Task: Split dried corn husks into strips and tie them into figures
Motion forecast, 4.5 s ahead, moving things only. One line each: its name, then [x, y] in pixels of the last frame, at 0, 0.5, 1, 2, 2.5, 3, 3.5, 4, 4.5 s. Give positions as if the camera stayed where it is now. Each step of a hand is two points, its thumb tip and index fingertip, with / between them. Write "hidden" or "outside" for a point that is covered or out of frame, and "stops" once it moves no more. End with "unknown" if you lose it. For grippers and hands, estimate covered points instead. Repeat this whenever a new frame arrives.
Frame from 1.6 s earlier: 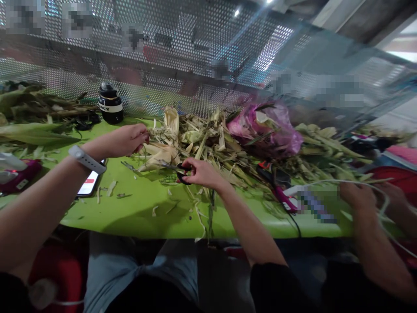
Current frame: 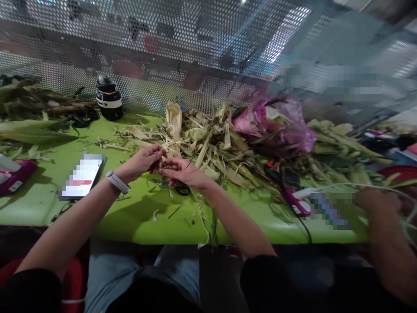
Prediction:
small tied corn husk figure: [165, 158] [167, 157] [161, 162] [161, 161] [168, 172] [167, 158] [182, 178] [167, 159] [191, 186]
left hand: [166, 153]/[164, 159] [163, 161]/[160, 168] [161, 157]/[158, 164] [157, 156]/[155, 165] [160, 174]/[167, 176] [163, 161]/[164, 167] [168, 185]/[175, 188] [162, 163]/[163, 168] unknown
right hand: [161, 173]/[161, 169] [179, 153]/[181, 157] [172, 166]/[169, 170] [167, 170]/[163, 172] [171, 168]/[171, 176] [173, 158]/[178, 166] [172, 166]/[179, 177] [169, 163]/[171, 173] [174, 166]/[181, 174]

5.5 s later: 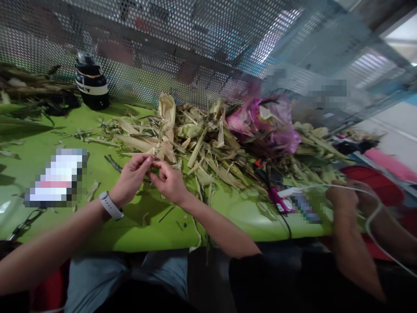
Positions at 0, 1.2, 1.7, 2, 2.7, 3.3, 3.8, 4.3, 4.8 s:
small tied corn husk figure: [154, 159] [157, 165] [164, 178] [162, 185] [164, 168] [174, 186] [167, 185] [162, 192] [160, 197]
left hand: [154, 159]/[155, 161] [158, 167]/[156, 161] [168, 182]/[169, 183] [167, 180]/[162, 182] [162, 177]/[164, 175] [164, 190]/[169, 194] [168, 180]/[160, 181] [166, 187]/[161, 192] [167, 188]/[161, 189]
right hand: [150, 175]/[152, 171] [165, 167]/[167, 171] [171, 161]/[174, 165] [171, 157]/[170, 157] [171, 156]/[171, 153] [169, 158]/[169, 156] [165, 161]/[166, 160] [156, 171]/[157, 171] [160, 187]/[165, 190]

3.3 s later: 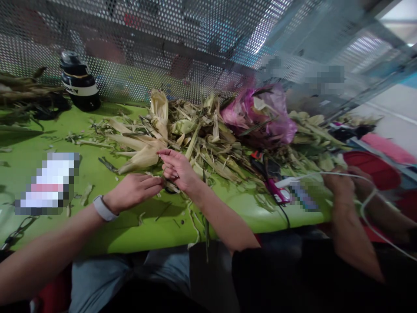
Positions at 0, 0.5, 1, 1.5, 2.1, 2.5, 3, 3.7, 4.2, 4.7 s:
small tied corn husk figure: [167, 184] [161, 184] [157, 192] [154, 196] [161, 197] [161, 198] [162, 198] [159, 197] [158, 190] [167, 179]
left hand: [158, 190]/[164, 193] [161, 179]/[154, 181] [160, 186]/[156, 191] [162, 188]/[157, 189] [165, 188]/[159, 190] [165, 189]/[160, 193] [158, 192]/[159, 192] [150, 187]/[156, 187] [152, 181]/[153, 183] [156, 178]/[150, 182]
right hand: [161, 156]/[162, 154] [157, 160]/[158, 159] [149, 171]/[151, 171] [153, 187]/[159, 189] [151, 179]/[154, 182] [151, 171]/[151, 166] [164, 185]/[153, 180] [161, 183]/[153, 181] [160, 183]/[156, 181] [179, 174]/[179, 175]

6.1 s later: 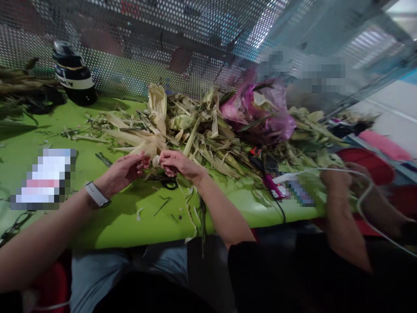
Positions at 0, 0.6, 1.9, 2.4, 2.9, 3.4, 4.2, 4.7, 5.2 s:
small tied corn husk figure: [154, 162] [153, 185] [159, 184] [158, 187] [148, 191] [145, 189] [147, 180] [143, 181] [145, 177]
left hand: [146, 155]/[146, 160] [156, 177]/[155, 177] [154, 178]/[151, 176] [153, 182]/[155, 178] [146, 179]/[152, 181] unknown
right hand: [160, 162]/[164, 165] [153, 169]/[157, 171] [160, 179]/[160, 180] [160, 179]/[154, 175] [157, 179]/[150, 174] [151, 188]/[150, 180] [151, 177]/[152, 174] [152, 174]/[152, 172] [152, 171]/[150, 168]

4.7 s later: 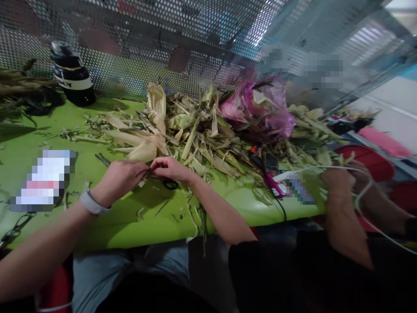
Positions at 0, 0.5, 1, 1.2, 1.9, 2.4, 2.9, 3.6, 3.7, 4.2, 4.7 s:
small tied corn husk figure: [143, 181] [145, 177] [147, 176] [148, 177] [148, 171] [148, 169] [140, 164] [145, 172] [147, 172] [158, 162] [161, 160]
left hand: [145, 171]/[148, 174] [148, 169]/[150, 170] [148, 168]/[150, 167] [148, 169]/[151, 168] [149, 167]/[151, 166] [148, 166]/[149, 165] [144, 158]/[141, 158] [148, 165]/[150, 155] [148, 162]/[150, 153] [145, 164]/[147, 149] [154, 166]/[155, 161]
right hand: [152, 174]/[152, 172] [152, 172]/[151, 168] [160, 169]/[159, 169] [156, 166]/[158, 171] [155, 167]/[151, 160] [158, 163]/[160, 165] [161, 156]/[165, 160] [152, 170]/[161, 173] [153, 167]/[162, 171] [172, 144]/[177, 154] [171, 140]/[174, 148]

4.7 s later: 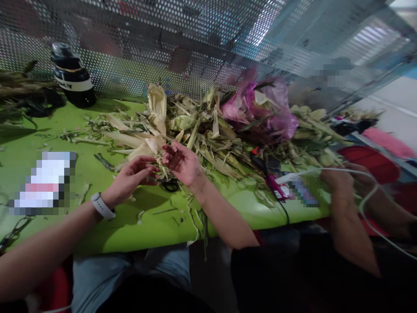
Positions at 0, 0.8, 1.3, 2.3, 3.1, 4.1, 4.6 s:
black-handled scissors: [164, 183] [161, 179] [164, 177] [160, 165] [151, 156] [155, 153] [157, 149]
small tied corn husk figure: [161, 163] [141, 150] [134, 138] [123, 131] [129, 134] [140, 139] [134, 136]
left hand: [154, 168]/[155, 163] [146, 160]/[146, 157] [140, 153]/[138, 153] [133, 147]/[133, 150] [135, 152]/[136, 152] [143, 159]/[146, 156] [139, 154]/[139, 152]
right hand: [172, 142]/[174, 150] [173, 184]/[173, 180] [176, 184]/[176, 179] [158, 178]/[166, 172] [156, 172]/[160, 160] [159, 165]/[166, 154] [161, 164]/[167, 159]

